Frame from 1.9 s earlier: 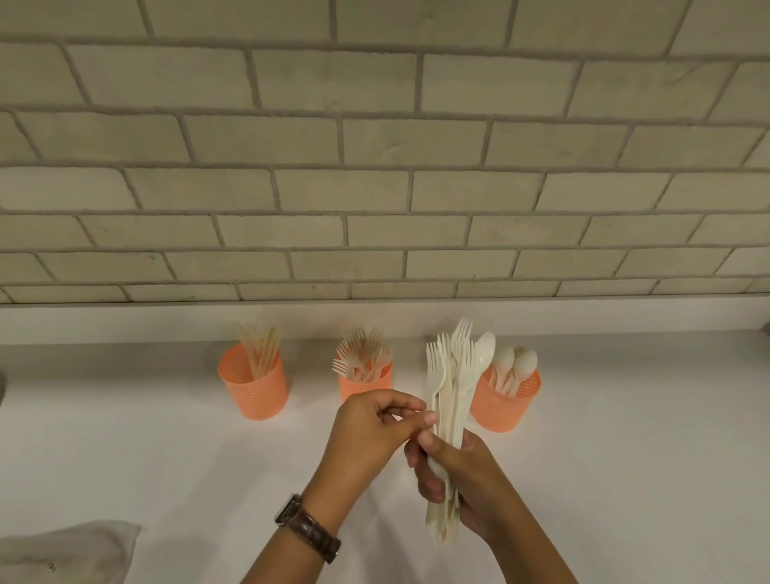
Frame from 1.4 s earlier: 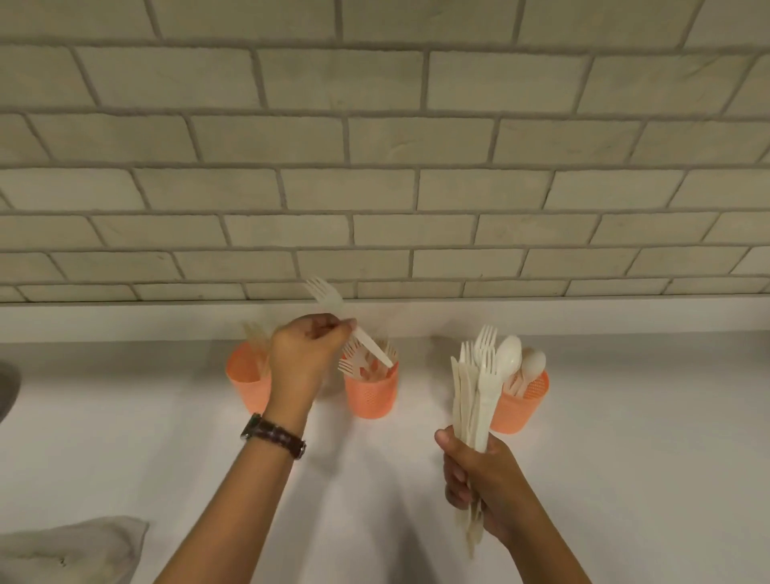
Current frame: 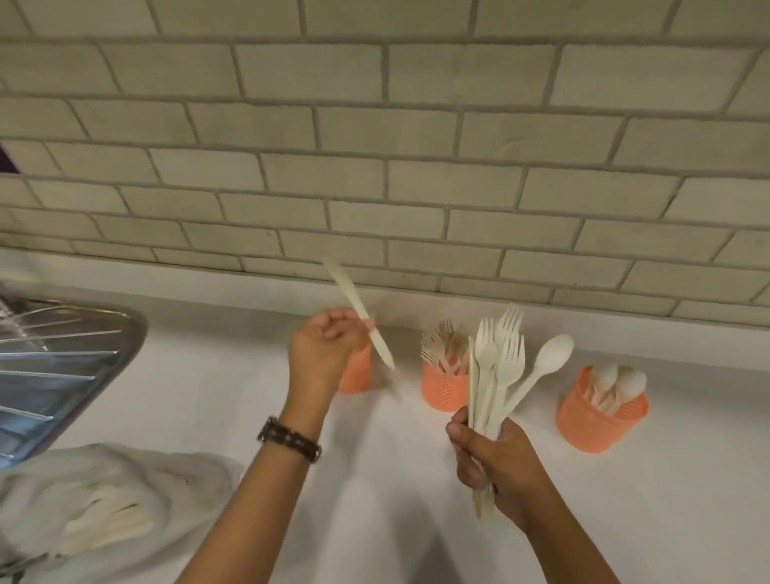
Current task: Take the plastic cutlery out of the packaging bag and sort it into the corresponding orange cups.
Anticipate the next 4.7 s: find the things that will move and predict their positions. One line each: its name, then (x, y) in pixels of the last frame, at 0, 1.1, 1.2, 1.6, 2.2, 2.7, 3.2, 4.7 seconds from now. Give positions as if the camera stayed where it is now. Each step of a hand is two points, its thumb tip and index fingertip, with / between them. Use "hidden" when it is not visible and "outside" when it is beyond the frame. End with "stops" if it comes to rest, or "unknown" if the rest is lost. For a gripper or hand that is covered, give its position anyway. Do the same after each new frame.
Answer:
bunch of white plastic cutlery: (491, 397) (498, 408) (498, 405) (495, 400) (509, 399) (504, 395) (496, 392) (503, 398)
white plastic knife: hidden hidden hidden (468, 382) (424, 378) (286, 319) (334, 296) hidden
left hand: (369, 328)/(359, 322) (473, 384)/(468, 396) (496, 401)/(475, 409) (464, 384)/(459, 385) (398, 345)/(400, 339) (304, 326)/(310, 331) (337, 322)/(335, 317) (477, 431)/(475, 438)
right hand: (435, 433)/(452, 432) (472, 421)/(451, 419) (457, 431)/(443, 424) (449, 421)/(442, 424) (476, 405)/(455, 406) (475, 406)/(456, 409) (466, 401)/(448, 407) (476, 391)/(451, 389)

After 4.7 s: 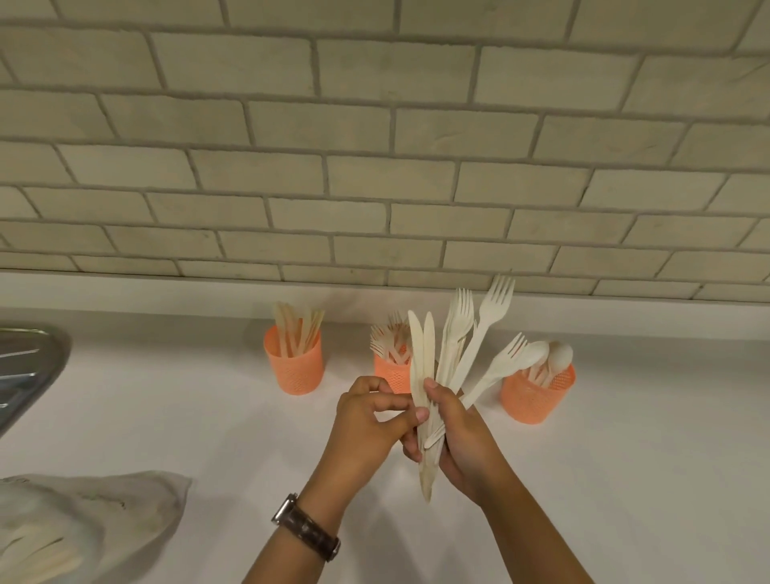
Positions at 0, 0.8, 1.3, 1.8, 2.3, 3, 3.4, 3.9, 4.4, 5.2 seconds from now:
bunch of white plastic cutlery: (445, 379) (429, 373) (434, 375) (430, 379) (411, 361) (661, 413) (671, 404) (637, 391) (647, 403) (692, 407)
pair of white plastic knives: (421, 367) (268, 286) (301, 328) hidden hidden hidden hidden hidden hidden hidden
white plastic spoon: hidden (486, 356) (493, 356) (495, 365) (482, 362) (554, 346) (599, 353) hidden hidden hidden
few white plastic forks: hidden hidden hidden hidden hidden hidden hidden hidden (632, 380) (535, 301)
left hand: (422, 413)/(421, 419) (273, 303)/(277, 312) (286, 342)/(276, 331) (444, 401)/(434, 399) (485, 373)/(481, 356) (555, 349)/(554, 368) (631, 383)/(623, 384) (682, 429)/(625, 382) (662, 412)/(667, 395) (549, 305)/(550, 314)
right hand: (419, 375)/(397, 375) (394, 393)/(398, 404) (396, 391)/(408, 404) (408, 414)/(396, 416) (473, 458)/(442, 454) (618, 432)/(639, 446) (627, 424)/(658, 439) (618, 430)/(621, 423) (606, 440)/(630, 413) (683, 406)/(674, 429)

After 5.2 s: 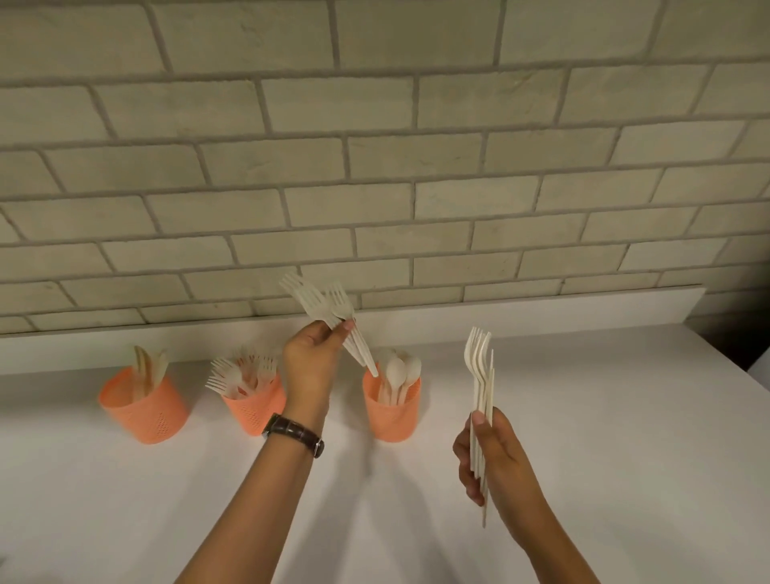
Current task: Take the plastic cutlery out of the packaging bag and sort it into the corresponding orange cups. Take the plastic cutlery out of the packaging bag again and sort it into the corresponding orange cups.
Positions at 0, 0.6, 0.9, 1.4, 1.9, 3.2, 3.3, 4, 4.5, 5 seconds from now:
bunch of white plastic cutlery: (482, 409) (392, 410) (352, 414) (287, 425) (326, 442) (249, 424) (202, 425) (118, 379) hidden hidden
few white plastic forks: (333, 320) (219, 344) (235, 374) hidden hidden hidden hidden hidden hidden hidden
few white plastic forks: hidden hidden hidden (257, 403) (236, 403) (202, 384) hidden hidden hidden hidden
left hand: (352, 322)/(350, 331) (231, 344)/(222, 362) (256, 382)/(246, 382) (268, 418)/(277, 414) (253, 405)/(261, 408) (148, 417)/(159, 410) (104, 435)/(111, 431) outside outside outside
right hand: (474, 410)/(468, 434) (384, 418)/(380, 440) (345, 421)/(337, 439) (271, 433)/(259, 455) (319, 427)/(299, 442) (246, 443)/(237, 438) (195, 449)/(193, 443) (120, 396)/(129, 389) outside outside

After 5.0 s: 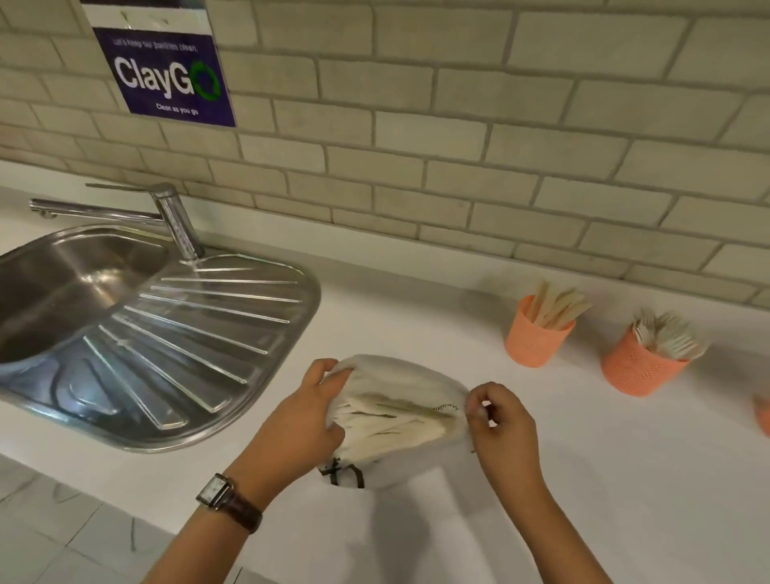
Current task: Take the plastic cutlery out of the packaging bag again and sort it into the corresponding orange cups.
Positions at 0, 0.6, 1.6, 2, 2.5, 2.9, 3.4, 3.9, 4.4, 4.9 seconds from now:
translucent plastic cutlery bag: (395, 421) (409, 423) (419, 430) (419, 421) (402, 416) (401, 424) (354, 421) stops
bunch of plastic knives and spoons: hidden hidden hidden (405, 408) (494, 432) (557, 470) (719, 450) outside outside outside
white plastic spoon: hidden hidden hidden hidden hidden (605, 360) outside outside outside outside
white plastic spoon: hidden hidden hidden hidden hidden (533, 455) (720, 437) outside outside outside
left hand: (337, 421)/(354, 364) (334, 435)/(363, 376) (360, 441)/(374, 371) (355, 435)/(369, 364) (346, 420)/(358, 354) (373, 394)/(369, 367) (696, 416)/(716, 424) outside outside outside
right hand: (474, 415)/(463, 411) (450, 433)/(446, 387) (403, 450)/(401, 431) (388, 434)/(391, 405) (516, 476)/(515, 462) (514, 482)/(515, 444) (676, 459)/(671, 433) outside outside outside

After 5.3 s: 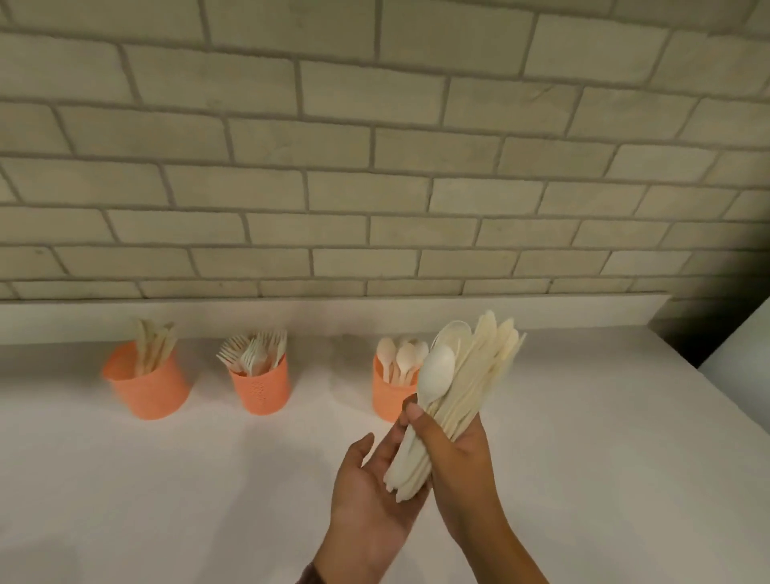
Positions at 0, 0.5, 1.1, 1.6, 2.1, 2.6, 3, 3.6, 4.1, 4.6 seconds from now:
bunch of plastic knives and spoons: (455, 403) (477, 403) (495, 447) (504, 433) (490, 424) (454, 440) (422, 428) (275, 445) (227, 409) (188, 399)
white plastic spoon: (430, 391) (470, 382) (474, 416) (394, 350) (412, 359) hidden hidden hidden hidden hidden
few white plastic knives: hidden hidden hidden hidden hidden (428, 427) (372, 449) (53, 343) (122, 346) hidden
left hand: (381, 432)/(419, 420) (422, 424)/(448, 408) (466, 439)/(463, 432) (394, 357)/(384, 351) (490, 431)/(472, 414) (455, 455)/(448, 439) (384, 447)/(388, 449) (75, 350)/(79, 342) (109, 354)/(71, 327) (195, 425)/(172, 418)
right hand: (402, 418)/(415, 385) (438, 429)/(430, 405) (465, 469)/(459, 448) (480, 441)/(469, 430) (466, 451)/(453, 423) (427, 499)/(428, 443) (391, 455)/(381, 456) (237, 451)/(249, 456) (168, 437)/(206, 422) (170, 429)/(140, 451)

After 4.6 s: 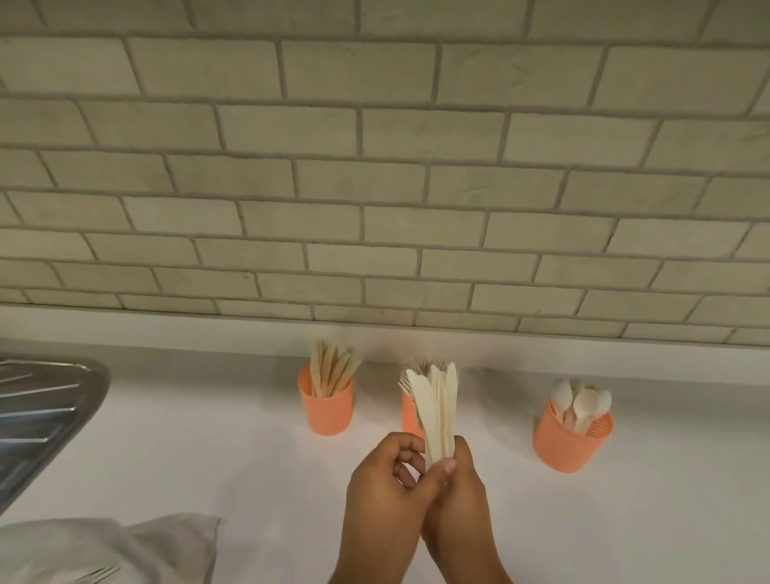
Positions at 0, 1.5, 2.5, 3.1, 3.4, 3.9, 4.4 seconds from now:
bunch of plastic knives and spoons: (440, 434) (457, 449) (440, 445) (471, 459) (469, 461) (457, 455) (447, 461)
few white plastic knives: (425, 415) (321, 368) hidden hidden hidden hidden hidden
few white plastic knives: hidden hidden (424, 423) (371, 400) (307, 352) (326, 366) hidden
left hand: (459, 462)/(434, 451) (325, 380)/(320, 386) (434, 448)/(446, 448) (367, 400)/(385, 399) (306, 360)/(313, 370) (363, 410)/(350, 386) (420, 436)/(423, 436)
right hand: (419, 460)/(401, 478) (444, 442)/(432, 444) (408, 489)/(423, 430) (462, 446)/(445, 443) (463, 465)/(440, 439) (435, 458)/(432, 435) (438, 467)/(423, 446)

